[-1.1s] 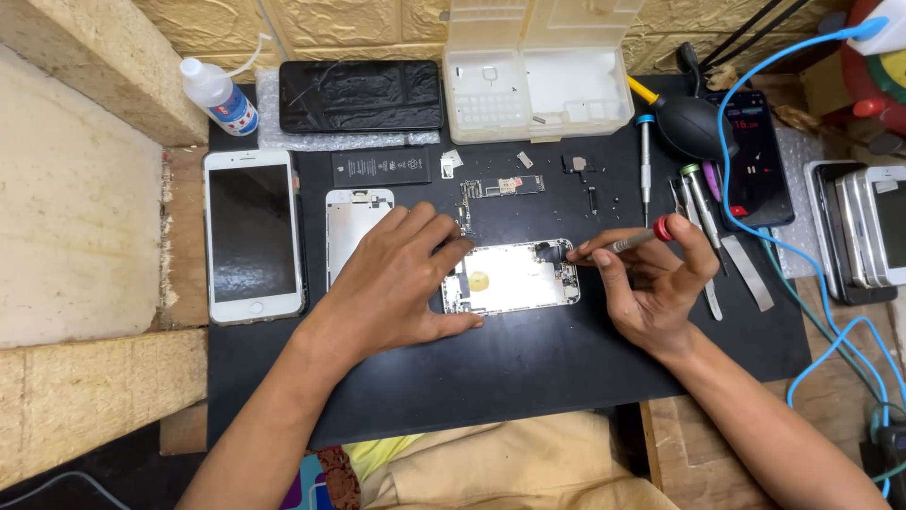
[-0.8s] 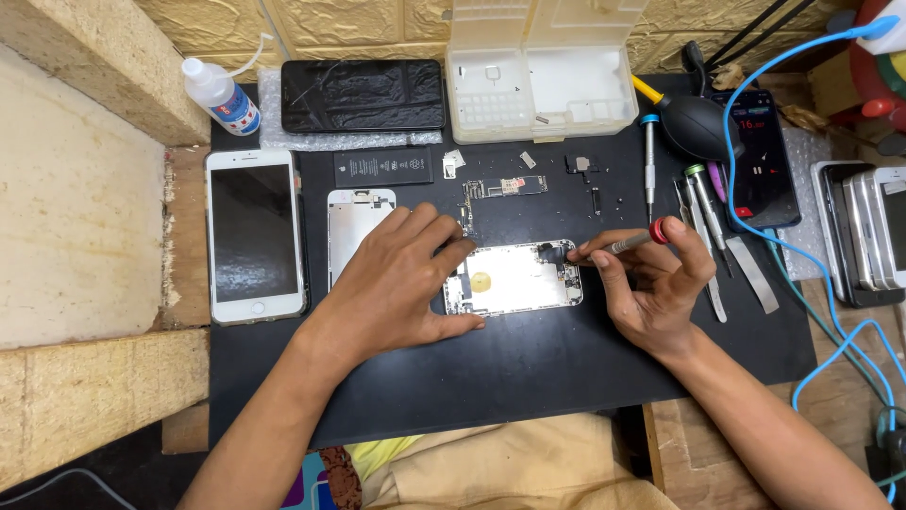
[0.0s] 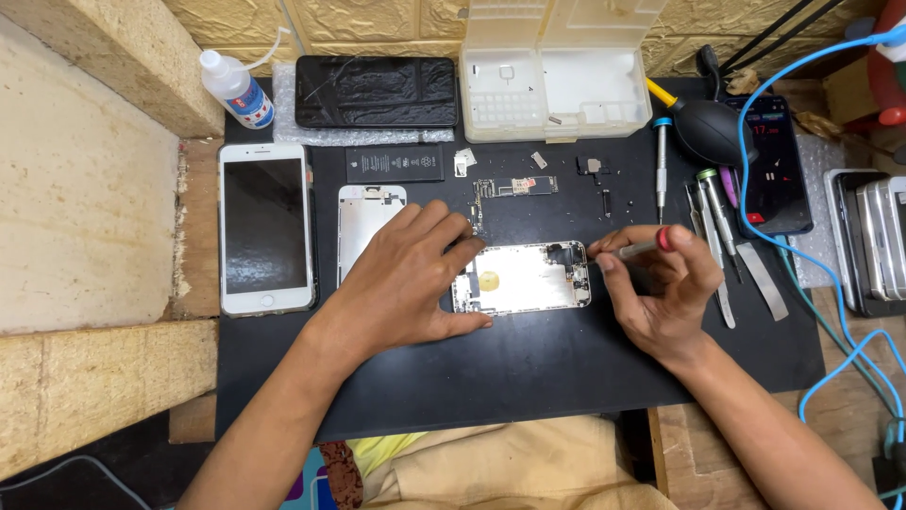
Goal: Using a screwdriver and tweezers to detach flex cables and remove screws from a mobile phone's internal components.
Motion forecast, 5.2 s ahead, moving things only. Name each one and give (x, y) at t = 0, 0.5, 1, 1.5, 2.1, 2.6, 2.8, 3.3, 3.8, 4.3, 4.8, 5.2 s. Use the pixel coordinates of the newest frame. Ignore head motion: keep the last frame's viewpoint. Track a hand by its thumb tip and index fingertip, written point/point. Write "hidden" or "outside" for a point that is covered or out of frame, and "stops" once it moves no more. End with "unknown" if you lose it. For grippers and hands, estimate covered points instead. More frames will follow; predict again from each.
silver screwdriver with red cap: (634, 249) (639, 241) (638, 244) (638, 249) (663, 202) (611, 192) (617, 195) (655, 225) (642, 262) (634, 259) (638, 262) (641, 257)
right hand: (607, 261)/(680, 218) (611, 257)/(685, 212) (607, 259)/(689, 211) (607, 260)/(685, 216) (626, 219)/(718, 166) (591, 206)/(648, 156) (595, 207)/(659, 158) (629, 237)/(704, 200) (619, 273)/(685, 251) (618, 272)/(678, 236) (614, 278)/(677, 246) (607, 275)/(682, 238)

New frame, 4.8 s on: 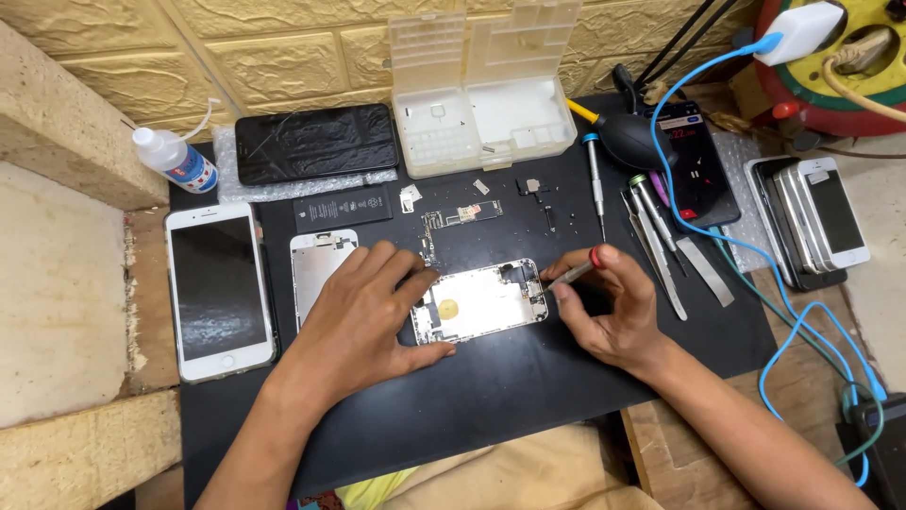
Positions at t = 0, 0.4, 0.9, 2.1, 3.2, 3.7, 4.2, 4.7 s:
silver screwdriver with red cap: (575, 273) (576, 270) (576, 268) (583, 214) (577, 198) (579, 202) (576, 203) (572, 189)
right hand: (560, 291)/(602, 256) (552, 289)/(604, 248) (557, 284)/(605, 245) (559, 234)/(616, 184) (558, 216)/(624, 157) (560, 218)/(625, 160) (557, 217)/(617, 164) (550, 209)/(607, 154)

